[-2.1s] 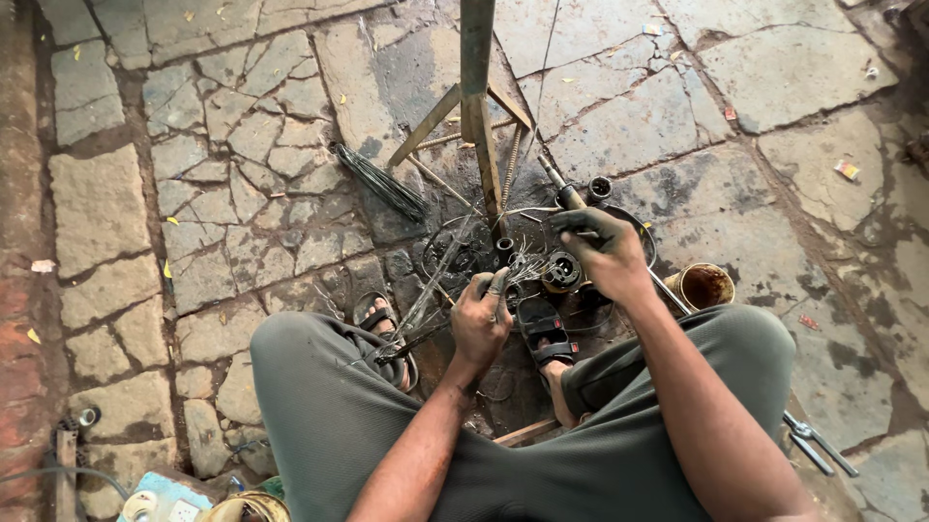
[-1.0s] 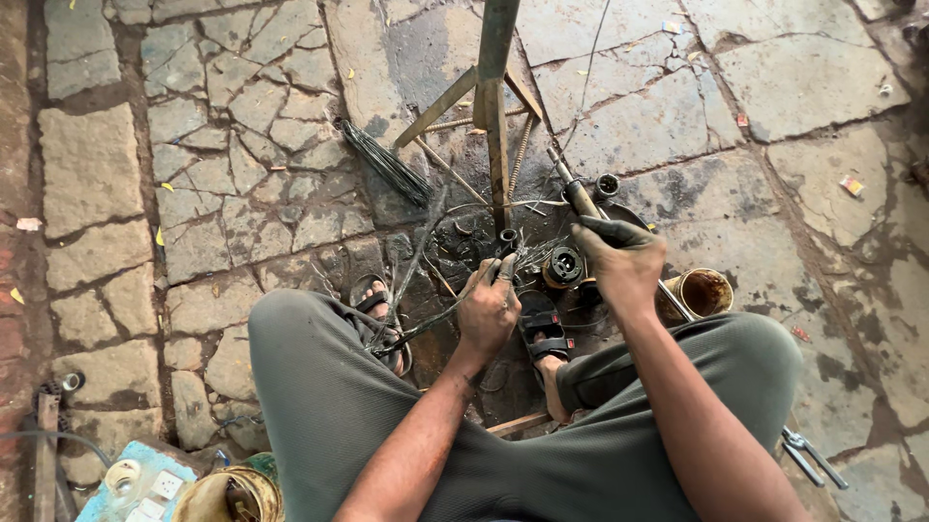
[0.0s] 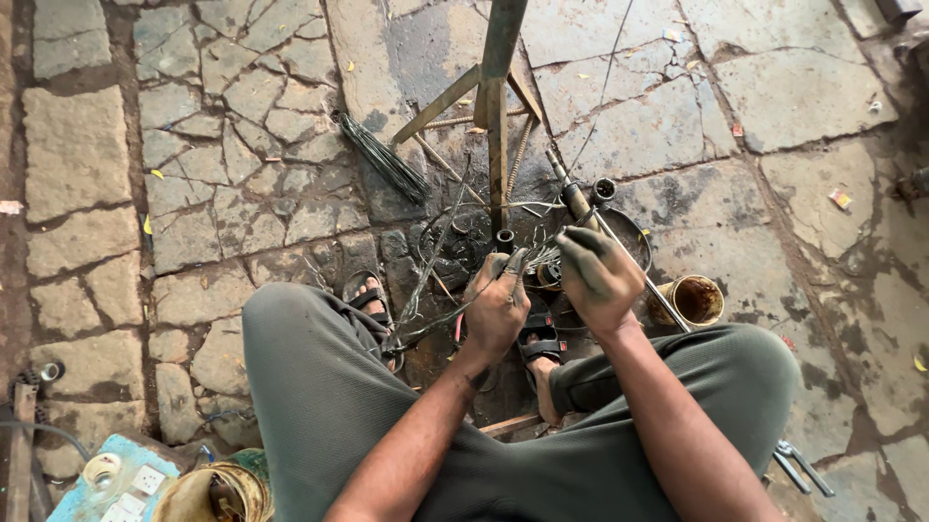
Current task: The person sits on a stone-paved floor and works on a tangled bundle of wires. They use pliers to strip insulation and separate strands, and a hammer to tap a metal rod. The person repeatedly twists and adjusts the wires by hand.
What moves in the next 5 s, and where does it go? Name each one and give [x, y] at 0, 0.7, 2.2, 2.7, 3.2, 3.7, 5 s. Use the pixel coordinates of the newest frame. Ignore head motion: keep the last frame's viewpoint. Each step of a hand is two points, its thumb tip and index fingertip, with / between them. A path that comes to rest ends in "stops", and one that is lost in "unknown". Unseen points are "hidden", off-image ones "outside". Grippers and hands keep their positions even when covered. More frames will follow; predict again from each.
tangled wire bundle: [472, 276] [500, 281] [510, 294] [507, 293] [509, 293] [509, 295] [498, 294]
left hand: [517, 281]/[521, 251] [538, 277]/[542, 269] [540, 285]/[538, 280] [538, 280]/[535, 280] [540, 278]/[539, 276] [540, 282]/[537, 282] [540, 289]/[541, 281]
right hand: [563, 242]/[561, 237] [579, 236]/[588, 230] [600, 252]/[590, 230] [589, 241]/[583, 236] [596, 238]/[592, 235] [584, 251]/[583, 230] [584, 250]/[579, 224]

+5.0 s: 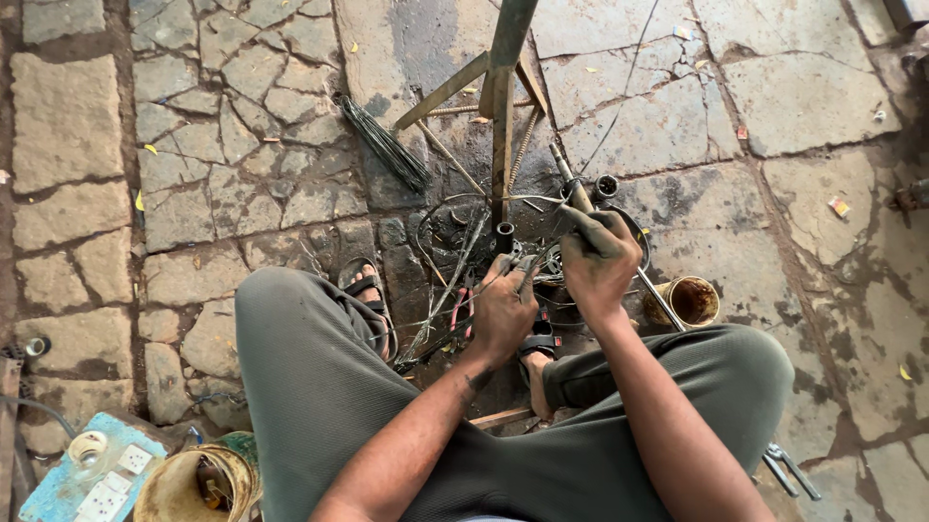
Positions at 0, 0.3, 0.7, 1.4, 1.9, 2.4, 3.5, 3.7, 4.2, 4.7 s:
tangled wire bundle: [486, 278] [489, 277] [493, 276] [490, 275] [493, 273] [497, 267] stops
left hand: [531, 274]/[532, 266] [532, 274]/[532, 264] [527, 266]/[529, 259] [517, 267]/[518, 260] [511, 272]/[511, 268] [511, 260]/[511, 257] [502, 249]/[502, 259] [494, 248]/[498, 254] [479, 238]/[487, 233] [478, 240]/[485, 244]
right hand: [579, 232]/[575, 205] [585, 230]/[578, 207] [585, 231]/[589, 212] [551, 254]/[552, 249] [529, 267]/[533, 256] [541, 264]/[540, 253] [568, 257]/[556, 255] [594, 255]/[584, 245] [562, 265]/[554, 264] [558, 263]/[553, 264]

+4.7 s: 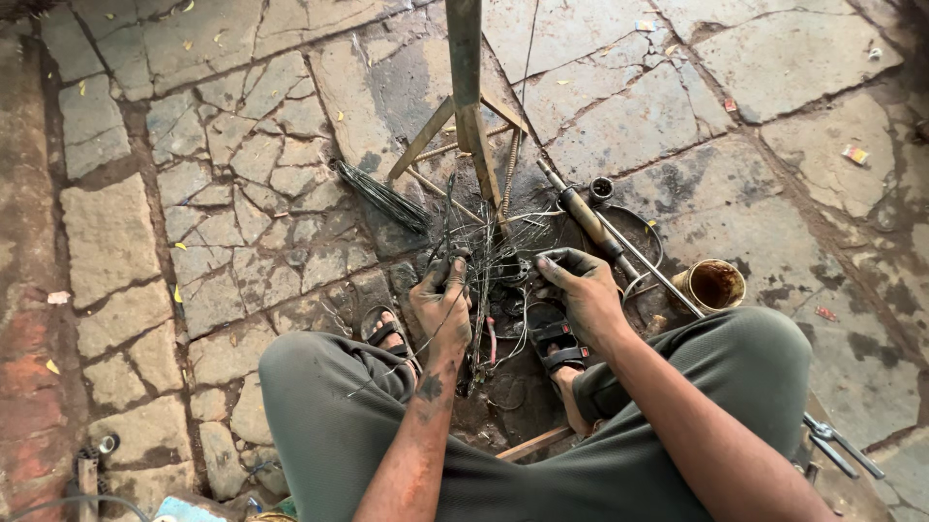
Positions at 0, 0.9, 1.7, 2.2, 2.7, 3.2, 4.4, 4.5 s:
left hand: [458, 262]/[467, 262] [484, 274]/[473, 249] [489, 276]/[477, 257] [500, 283]/[498, 262] [507, 279]/[504, 262] [514, 278]/[511, 255] stops
right hand: [539, 262]/[537, 264] [528, 265]/[522, 253] [533, 312]/[526, 309] [553, 248]/[549, 229] [566, 239]/[566, 242] [570, 246]/[579, 218] [547, 289]/[547, 287] [553, 275]/[549, 269]

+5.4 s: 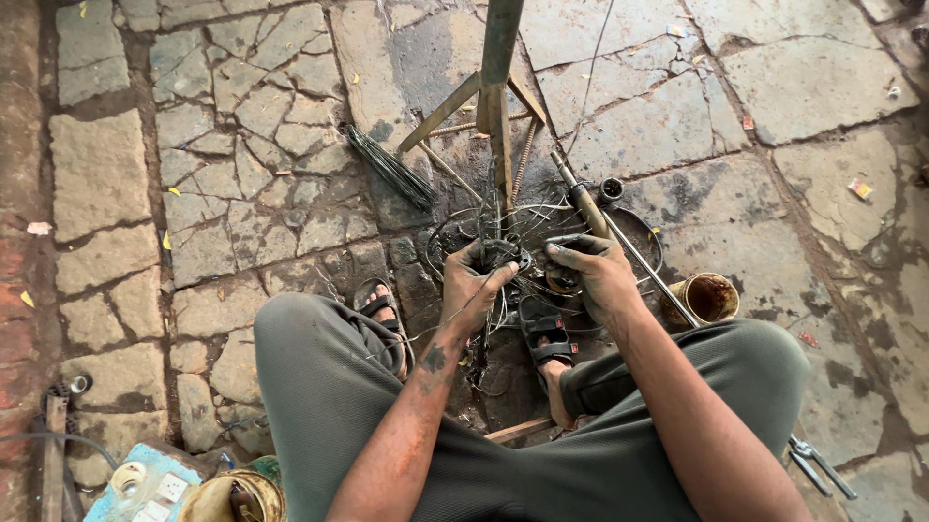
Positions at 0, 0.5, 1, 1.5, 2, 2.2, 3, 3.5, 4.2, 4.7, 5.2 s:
left hand: [515, 266]/[512, 257] [518, 259]/[510, 255] [515, 266]/[512, 254] [518, 276]/[517, 261] [503, 260]/[504, 255] [495, 256]/[498, 257] [508, 276]/[513, 256] [501, 257]/[504, 246] [505, 277]/[514, 258] stops
right hand: [552, 249]/[557, 231] [557, 269]/[553, 262] [556, 255]/[553, 236] [565, 234]/[566, 210] [565, 259]/[563, 250] [567, 273]/[565, 269] [545, 264]/[540, 233] [532, 296]/[541, 262] [532, 250]/[535, 218] [544, 246]/[540, 232] [532, 270]/[529, 261]

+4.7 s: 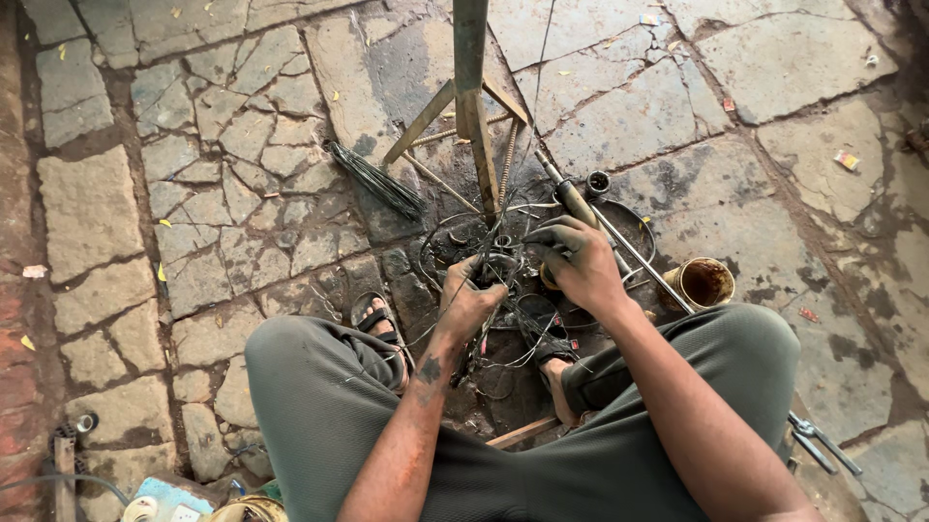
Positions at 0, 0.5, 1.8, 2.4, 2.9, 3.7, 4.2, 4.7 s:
left hand: [505, 287]/[513, 267] [505, 283]/[509, 265] [502, 269]/[499, 256] [495, 250]/[496, 259] [502, 255]/[504, 259] [481, 237]/[477, 264] [499, 249]/[499, 257] [526, 263]/[520, 262]
right hand: [536, 251]/[532, 237] [524, 276]/[521, 266] [520, 259]/[515, 258] [525, 261]/[530, 230] [543, 263]/[540, 259] [524, 299]/[523, 293] [550, 275]/[554, 262] [550, 248]/[551, 235]

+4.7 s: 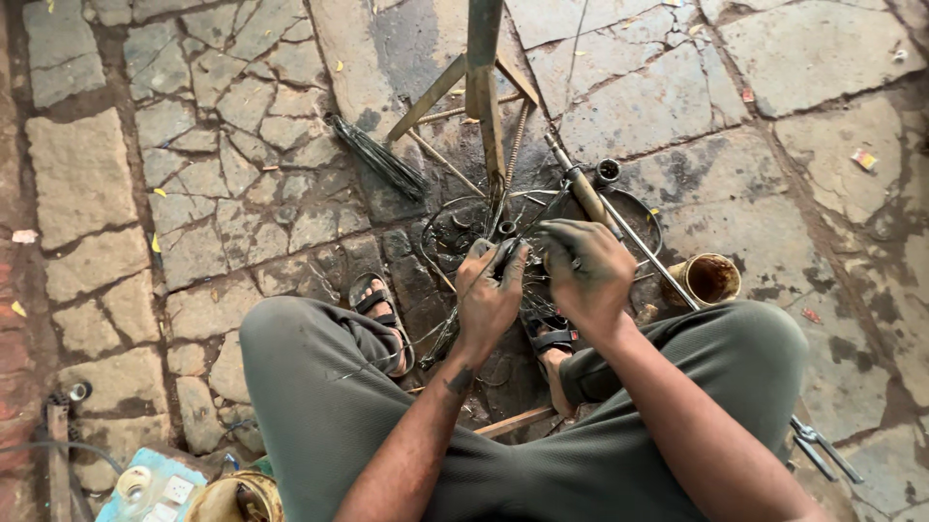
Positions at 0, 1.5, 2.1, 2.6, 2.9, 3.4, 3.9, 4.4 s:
tangled wire bundle: [501, 264] [503, 261] [499, 279] [455, 267] [420, 258] [391, 170] [391, 178] [396, 212]
hammer with wooden handle: hidden hidden hidden hidden outside outside [830, 461] outside
left hand: [525, 250]/[518, 248] [521, 247]/[519, 244] [524, 271]/[519, 264] [468, 254]/[461, 256] [416, 215]/[397, 228] [408, 132]/[396, 130] [437, 147]/[432, 138] [458, 198]/[457, 194]
right hand: [550, 235]/[551, 222] [540, 276]/[536, 274] [561, 241]/[555, 229] [655, 240]/[684, 213] [808, 521]/[824, 512] outside unknown

